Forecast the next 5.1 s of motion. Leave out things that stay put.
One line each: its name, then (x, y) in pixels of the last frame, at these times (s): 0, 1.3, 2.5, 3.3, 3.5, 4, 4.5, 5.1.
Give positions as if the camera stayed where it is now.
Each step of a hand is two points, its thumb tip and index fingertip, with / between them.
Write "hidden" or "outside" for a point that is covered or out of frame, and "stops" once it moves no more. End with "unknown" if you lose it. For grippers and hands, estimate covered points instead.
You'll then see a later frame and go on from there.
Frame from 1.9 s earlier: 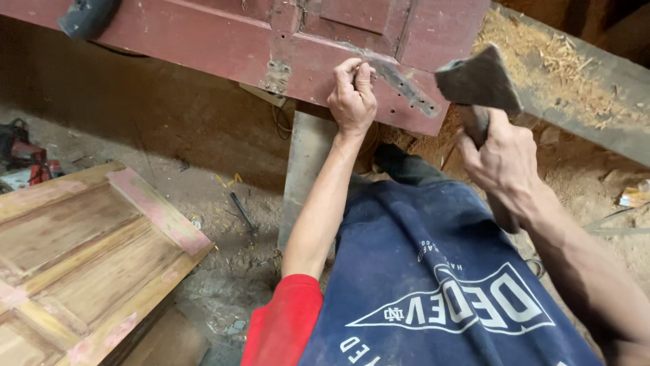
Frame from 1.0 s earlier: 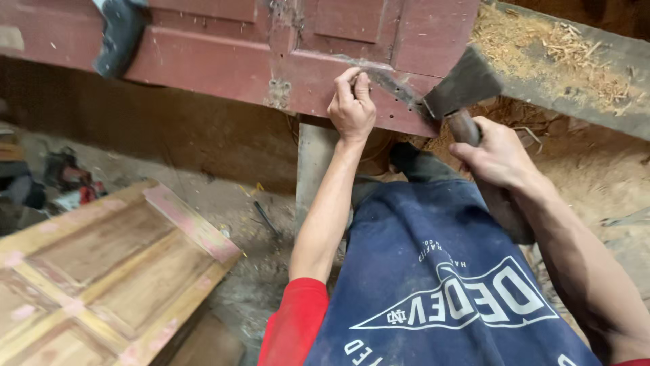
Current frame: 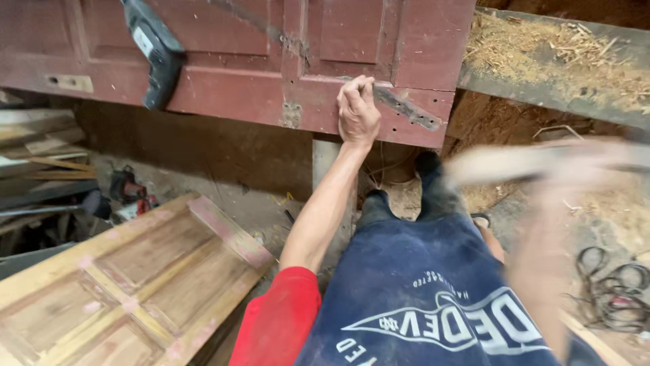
hatchet with wooden handle: (538, 161) (468, 130) (340, 138) (176, 181) (128, 155) (29, 79) outside outside
small metal nail: hidden hidden (261, 191) (190, 225) (164, 205) (103, 149) (23, 128) outside
left hand: (368, 87)/(363, 82) (368, 85)/(362, 84) (260, 191)/(259, 189) (190, 224)/(194, 222) (165, 204)/(167, 202) (100, 146)/(107, 146) (20, 127)/(30, 127) outside
right hand: (470, 154)/(466, 150) (450, 138)/(453, 142) (323, 165)/(336, 153) (182, 195)/(191, 190) (130, 168)/(141, 163) (36, 93)/(41, 79) outside/(2, 76) outside

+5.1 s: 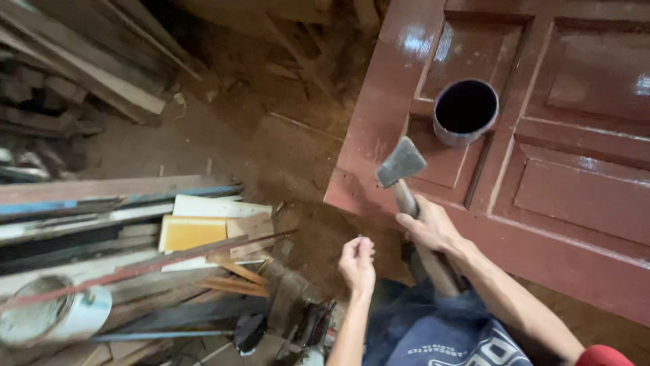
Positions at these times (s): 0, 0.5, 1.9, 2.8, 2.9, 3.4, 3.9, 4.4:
hatchet with wooden handle: (407, 201) (387, 105) outside outside outside outside outside outside
small metal nail: (360, 238) (333, 150) hidden hidden hidden hidden outside outside
left hand: (365, 238)/(365, 236) (334, 153)/(335, 152) outside outside outside outside outside outside
right hand: (401, 215)/(408, 210) (375, 116)/(387, 118) outside outside outside outside outside outside

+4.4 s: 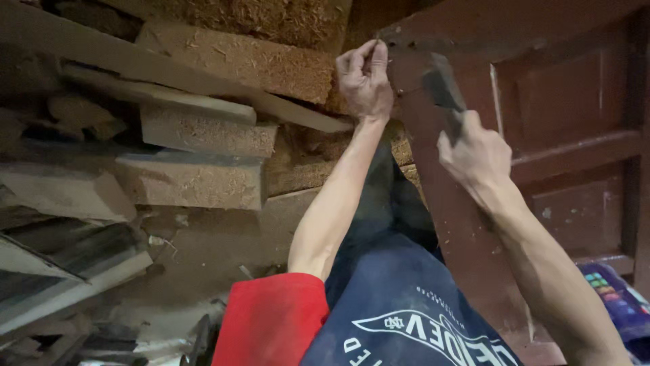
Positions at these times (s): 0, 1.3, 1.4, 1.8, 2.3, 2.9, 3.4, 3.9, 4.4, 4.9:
hatchet with wooden handle: (454, 119) (437, 134) (437, 124) (443, 137) (446, 131) (437, 121) (435, 117) (465, 124) (496, 150) (514, 131)
left hand: (379, 50)/(375, 46) (398, 89)/(401, 82) (400, 87)/(403, 79) (402, 88)/(403, 79) (400, 86)/(402, 80) (402, 91)/(408, 85) (403, 88)/(405, 81) (367, 38)/(372, 28) (450, 61)/(446, 50) (469, 56)/(469, 50)
right hand: (444, 136)/(462, 122) (431, 141)/(446, 130) (429, 139)/(447, 131) (435, 138)/(452, 132) (433, 136)/(453, 123) (432, 143)/(448, 134) (432, 137)/(449, 128) (451, 136)/(463, 131) (475, 162)/(482, 159) (494, 146)/(505, 141)

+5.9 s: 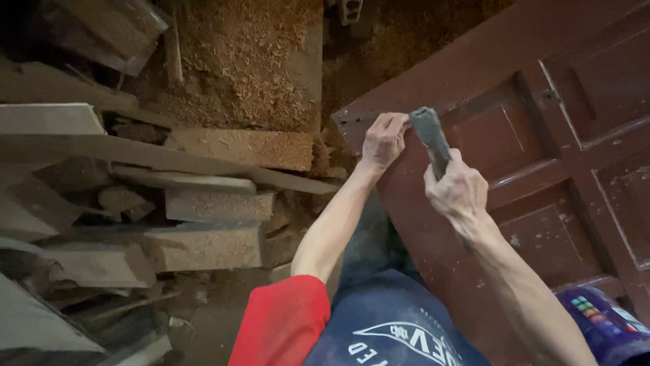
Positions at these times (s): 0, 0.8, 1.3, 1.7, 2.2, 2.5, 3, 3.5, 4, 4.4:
hatchet with wooden handle: (440, 159) (431, 158) (431, 154) (431, 160) (430, 154) (431, 151) (437, 169) (459, 152) (465, 154) (465, 154)
right hand: (430, 163)/(446, 154) (430, 166)/(441, 161) (431, 167)/(443, 159) (432, 168)/(444, 160) (432, 171)/(444, 164) (430, 171)/(445, 160) (428, 180)/(444, 173) (450, 161)/(471, 144) (415, 127)/(414, 119) (412, 126)/(412, 120)

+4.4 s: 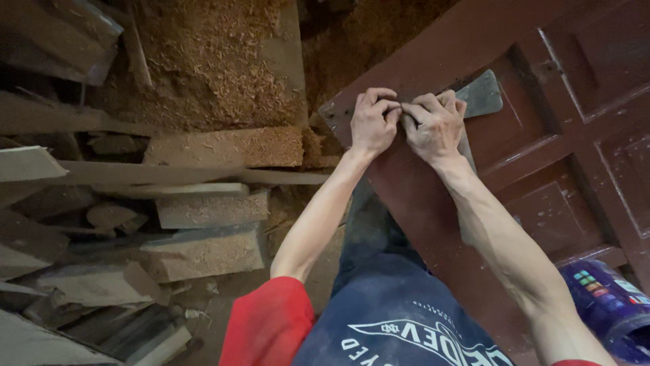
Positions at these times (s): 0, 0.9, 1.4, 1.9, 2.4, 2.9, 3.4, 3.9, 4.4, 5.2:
hatchet with wooden handle: (462, 135) (462, 135) (459, 143) (425, 167) (418, 149) (389, 123) (387, 121) (389, 121) (399, 123) (423, 154)
small metal nail: (400, 106) (400, 129) (342, 97) (370, 104) hidden hidden hidden hidden hidden (349, 81)
left hand: (398, 110)/(397, 108) (397, 147)/(401, 130) (344, 101)/(344, 98) (364, 104)/(364, 99) (360, 105)/(361, 100) (358, 106)/(362, 100) (365, 108)/(365, 103) (360, 109)/(361, 102) (367, 107)/(365, 103) (344, 85)/(345, 81)
right hand: (405, 114)/(404, 108) (406, 126)/(411, 124) (444, 153)/(472, 129) (402, 187)/(414, 166) (401, 159)/(413, 122) (393, 146)/(398, 123) (403, 144)/(407, 126) (392, 144)/(396, 127) (395, 147)/(403, 119) (419, 167)/(431, 146)

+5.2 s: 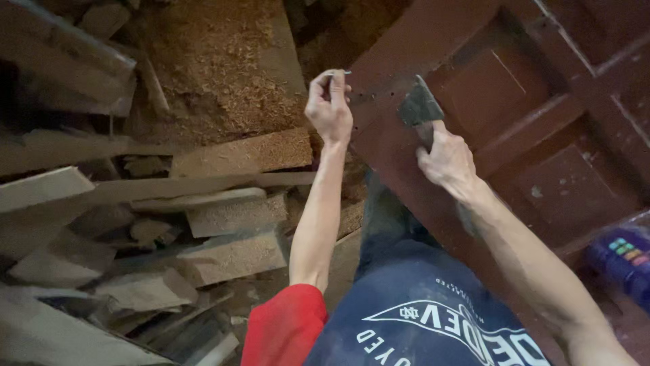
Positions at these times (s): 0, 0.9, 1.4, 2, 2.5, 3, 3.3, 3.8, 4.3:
hatchet with wooden handle: (429, 134) (405, 135) (529, 140) (569, 28) (538, 14) (539, 2) (538, 18) (536, 14) (543, 37)
small metal nail: (341, 73) (339, 107) hidden hidden hidden hidden hidden hidden hidden
left hand: (336, 77)/(338, 74) (344, 95)/(342, 94) outside outside outside outside outside outside outside
right hand: (423, 148)/(434, 125) (403, 146)/(411, 126) (510, 146)/(518, 139) (553, 33)/(578, 6) (533, 39)/(551, 20) (537, 36)/(551, 16) (539, 27)/(552, 12) (527, 31)/(547, 9) (528, 44)/(557, 25)

